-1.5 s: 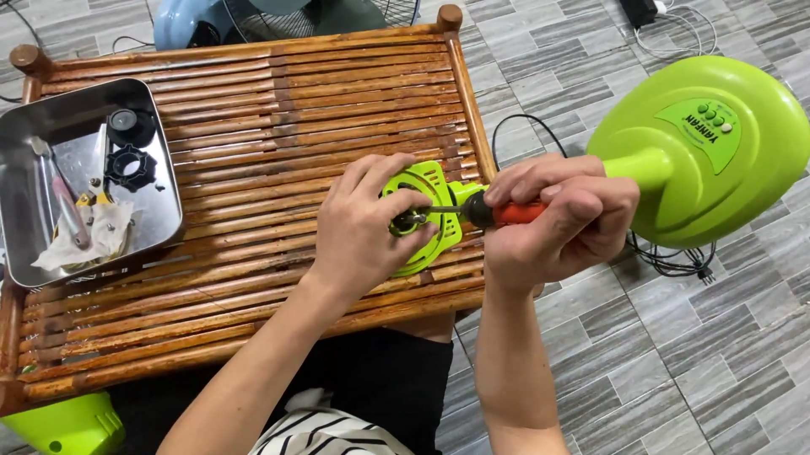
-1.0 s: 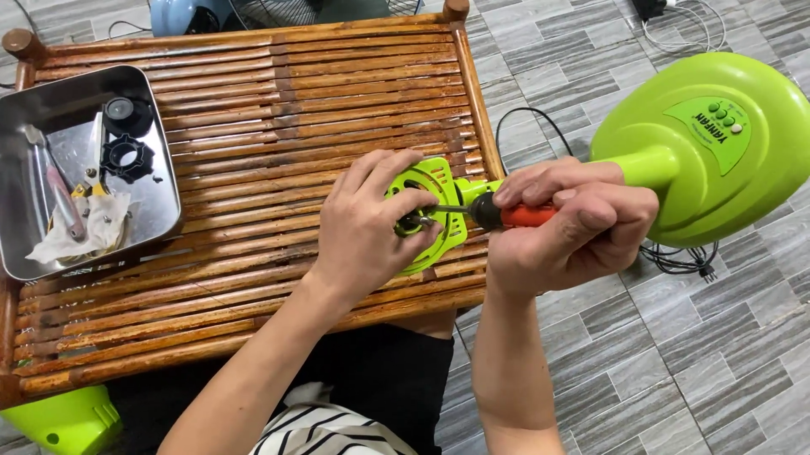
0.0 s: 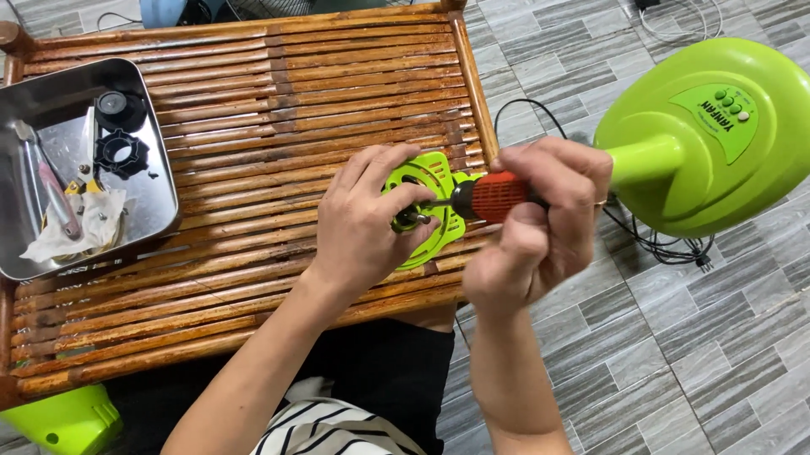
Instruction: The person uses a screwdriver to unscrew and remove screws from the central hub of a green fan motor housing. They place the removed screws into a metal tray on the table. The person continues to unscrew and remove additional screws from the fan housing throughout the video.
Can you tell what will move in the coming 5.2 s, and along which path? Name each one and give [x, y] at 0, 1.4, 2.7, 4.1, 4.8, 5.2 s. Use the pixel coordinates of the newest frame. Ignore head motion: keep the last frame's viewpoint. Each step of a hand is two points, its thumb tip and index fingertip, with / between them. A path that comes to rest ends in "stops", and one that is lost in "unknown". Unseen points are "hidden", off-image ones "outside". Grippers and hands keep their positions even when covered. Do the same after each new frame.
red-handled screwdriver: [486, 198] [519, 195] [496, 210] [446, 210] [446, 177] [447, 158]
left hand: [432, 219]/[427, 200] [433, 218]/[432, 196] [437, 219]/[431, 196] [421, 215]/[419, 196] [412, 186]/[421, 184] [433, 182]/[443, 169]
right hand: [517, 209]/[507, 157] [571, 184]/[564, 181] [536, 200]/[527, 179] [475, 226]/[454, 201] [416, 195]/[427, 178] [434, 116]/[439, 118]

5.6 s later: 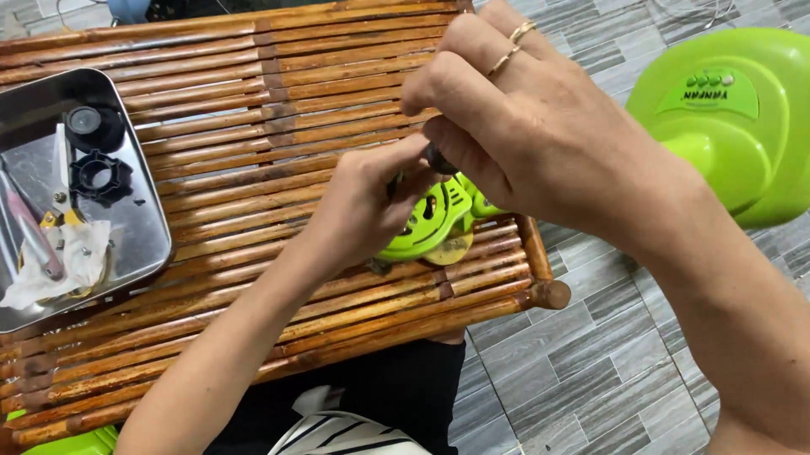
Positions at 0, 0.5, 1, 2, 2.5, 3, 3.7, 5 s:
red-handled screwdriver: [440, 157] [466, 122] [466, 156] [463, 164] [462, 152] [460, 141] hidden hidden
green stand fan with motor housing: [423, 212] [411, 204] [428, 215] [432, 220] [430, 222] [425, 224] [431, 257] [436, 276]
left hand: [426, 183]/[436, 167] [412, 213]/[438, 149] [412, 238]/[441, 180] [410, 242]/[442, 183] [410, 240]/[427, 213] [427, 232]/[430, 224] [423, 224]/[419, 230] [430, 224]/[428, 224]
right hand: [423, 107]/[422, 100] [407, 156]/[454, 106] [451, 113]/[487, 140] [441, 123]/[489, 136] [408, 117]/[473, 123] [389, 97]/[493, 101] [434, 153]/[452, 121] [354, 122]/[342, 94]

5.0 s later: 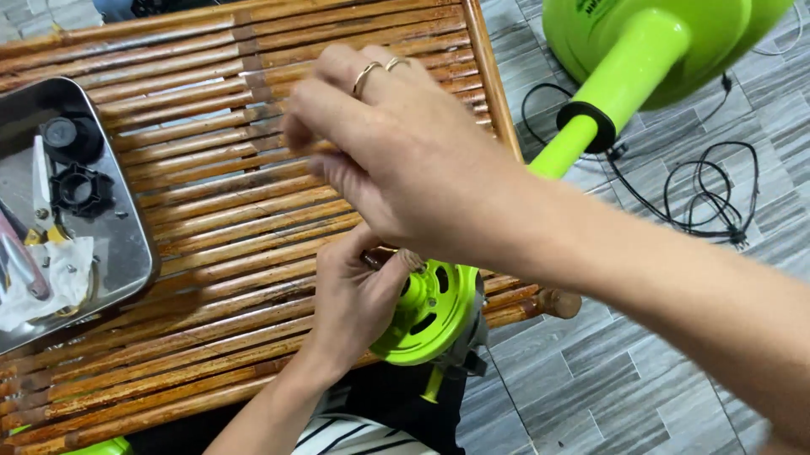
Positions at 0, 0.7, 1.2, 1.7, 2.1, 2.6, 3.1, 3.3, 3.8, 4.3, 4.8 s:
red-handled screwdriver: hidden [362, 205] [369, 174] [355, 189] [389, 134] [282, 209] [290, 252] [271, 273] [477, 149] [586, 97] [582, 184]
green stand fan with motor housing: [425, 306] [425, 287] [423, 295] [430, 295] [432, 290] [414, 278] [389, 243] [395, 247] [395, 247] [393, 194] [409, 186]
left hand: [420, 248]/[417, 246] [428, 258]/[423, 248] [408, 253]/[419, 234] [422, 254]/[415, 248] [397, 220]/[398, 217] [295, 279]/[300, 271] [317, 304]/[313, 287] [328, 355]/[319, 328] [420, 311]/[295, 244] [386, 253]/[353, 196] [413, 252]/[368, 182]
right hand: [319, 161]/[301, 136] [446, 326]/[475, 254] [414, 362]/[473, 270] [421, 363]/[489, 266] [418, 355]/[480, 254] [402, 337]/[468, 242] [364, 286]/[457, 215] [458, 354]/[485, 242] [568, 121]/[544, 110] [590, 122]/[633, 6] [582, 207]/[632, 144]

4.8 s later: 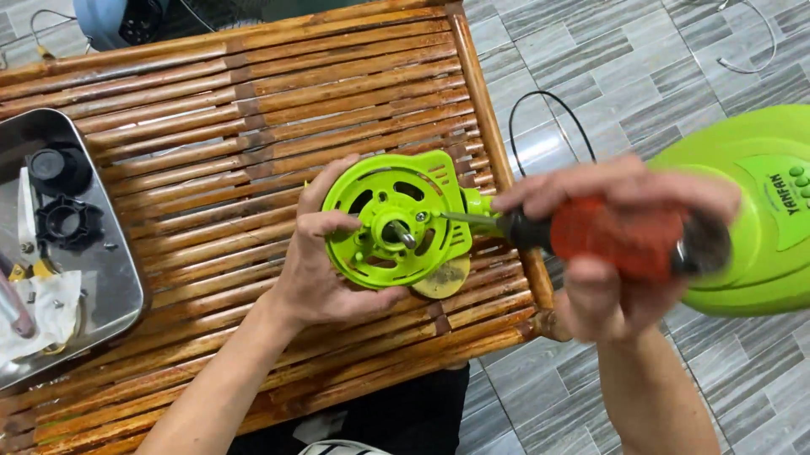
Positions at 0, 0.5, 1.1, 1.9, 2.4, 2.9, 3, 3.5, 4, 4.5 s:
red-handled screwdriver: [582, 233] [541, 249] [543, 243] [526, 311] [513, 256] [508, 260] [495, 263] [463, 238] [438, 245] [428, 254]
green stand fan with motor housing: [397, 222] [386, 223] [386, 225] [388, 222] [379, 225] stops
right hand: [582, 258]/[635, 192] [546, 291]/[599, 229] [546, 277]/[599, 214] [480, 338]/[522, 309] [475, 284]/[548, 221] [480, 293]/[516, 249] [478, 260]/[508, 205] [493, 187]/[525, 153] [457, 198]/[454, 155] [462, 234]/[427, 181]

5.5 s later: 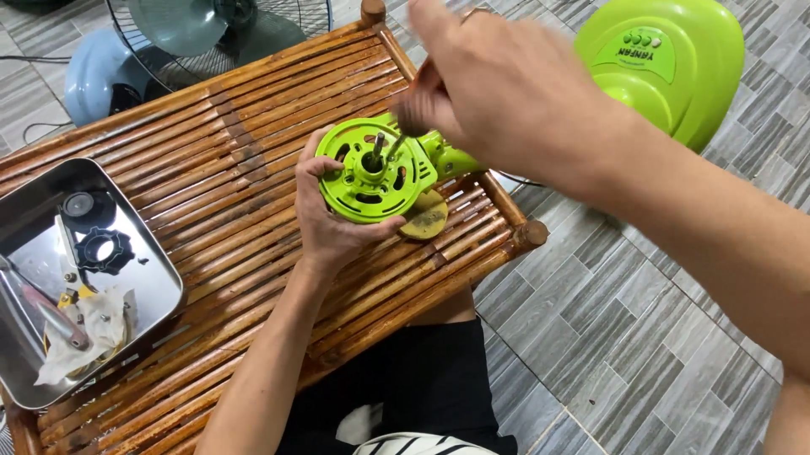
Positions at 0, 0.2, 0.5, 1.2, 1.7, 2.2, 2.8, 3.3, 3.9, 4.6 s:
red-handled screwdriver: [415, 111] [420, 105] [425, 106] [429, 95] [426, 95] [423, 94] [400, 93] [419, 99] [417, 102] [416, 111]
right hand: [393, 114]/[430, 44] [408, 57]/[445, 47] [415, 70]/[444, 53] [421, 47]/[451, 47] [414, 47]/[442, 49] [418, 50]/[446, 40] [380, 94]/[406, 76] [408, 82]/[423, 66] [406, 79]/[421, 59] [381, 62]/[461, 66]

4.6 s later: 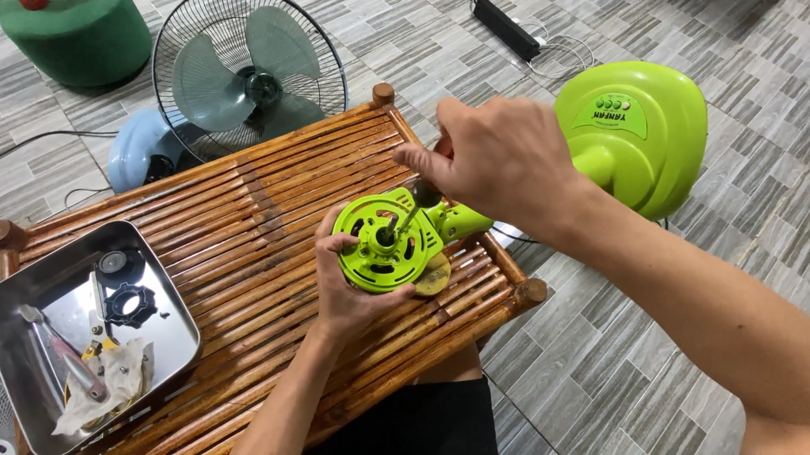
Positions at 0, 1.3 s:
right hand: [396, 149]/[466, 150] [426, 178]/[457, 140]

